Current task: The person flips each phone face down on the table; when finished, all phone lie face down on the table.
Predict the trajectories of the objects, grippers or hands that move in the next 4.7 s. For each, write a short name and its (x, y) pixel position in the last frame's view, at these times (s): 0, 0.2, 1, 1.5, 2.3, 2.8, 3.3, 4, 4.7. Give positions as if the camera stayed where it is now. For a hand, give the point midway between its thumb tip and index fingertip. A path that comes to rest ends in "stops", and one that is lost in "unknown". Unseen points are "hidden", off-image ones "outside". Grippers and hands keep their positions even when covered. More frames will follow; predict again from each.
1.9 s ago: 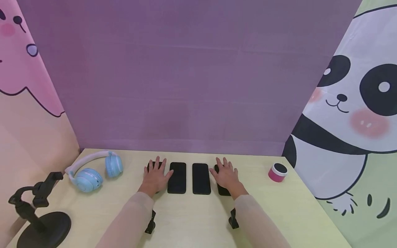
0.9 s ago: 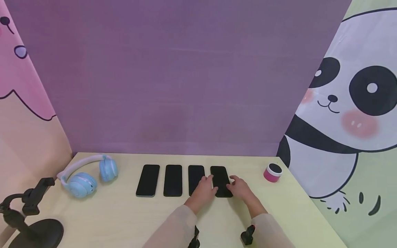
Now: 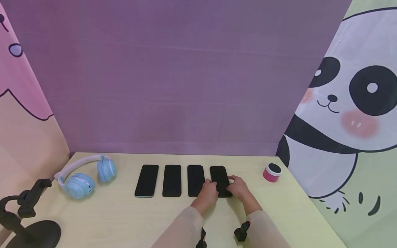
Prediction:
left hand: (224, 186) (224, 186) (228, 179) (228, 174) (226, 172) (222, 176) (222, 181) (223, 186) (214, 180)
right hand: (235, 181) (234, 181) (232, 173) (230, 173) (226, 177) (228, 181) (229, 183) (230, 183) (224, 179)

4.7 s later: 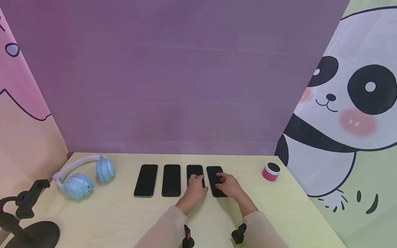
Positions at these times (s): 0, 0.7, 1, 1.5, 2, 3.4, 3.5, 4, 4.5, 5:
left hand: (213, 179) (200, 183) (199, 184) (199, 183) (200, 182) (206, 175) (205, 174) (202, 173) (198, 178) (198, 180)
right hand: (224, 178) (208, 181) (208, 182) (208, 181) (208, 176) (207, 173) (207, 174) (204, 180) (204, 182) (206, 183)

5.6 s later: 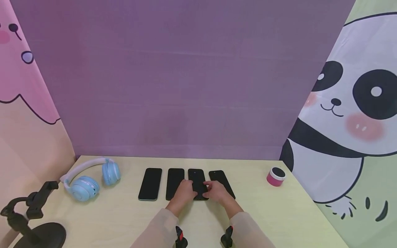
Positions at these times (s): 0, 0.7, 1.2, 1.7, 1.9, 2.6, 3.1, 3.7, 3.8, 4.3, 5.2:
left hand: (202, 186) (200, 185) (185, 185) (181, 187) (180, 187) (178, 187) (178, 188) (179, 187) (180, 187) (186, 181) (186, 177)
right hand: (211, 187) (209, 184) (190, 185) (189, 187) (189, 188) (189, 187) (189, 188) (190, 184) (190, 183) (190, 178) (188, 177)

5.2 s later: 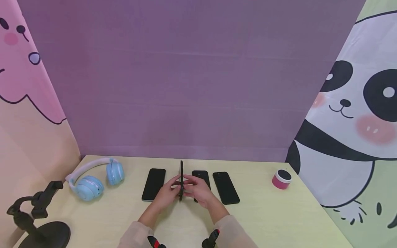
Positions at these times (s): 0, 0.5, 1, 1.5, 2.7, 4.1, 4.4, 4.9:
left hand: (190, 178) (189, 178) (186, 177) (182, 180) (181, 189) (157, 188) stops
right hand: (192, 178) (191, 178) (188, 183) (188, 187) (190, 188) (168, 190) stops

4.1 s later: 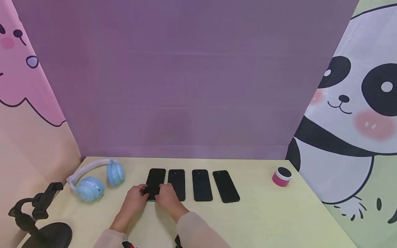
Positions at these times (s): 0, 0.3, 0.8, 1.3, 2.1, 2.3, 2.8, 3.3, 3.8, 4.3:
blue-backed smartphone: (154, 184) (155, 184) (154, 183) (154, 183) (155, 180) (154, 180) (153, 180) (151, 180) (148, 181) (147, 186)
left hand: (157, 188) (157, 189) (156, 189) (156, 189) (162, 181) (162, 179) (161, 179) (158, 177) (153, 179) (150, 187)
right hand: (168, 189) (167, 191) (167, 188) (169, 186) (166, 179) (165, 179) (163, 179) (160, 182) (160, 189) (162, 191)

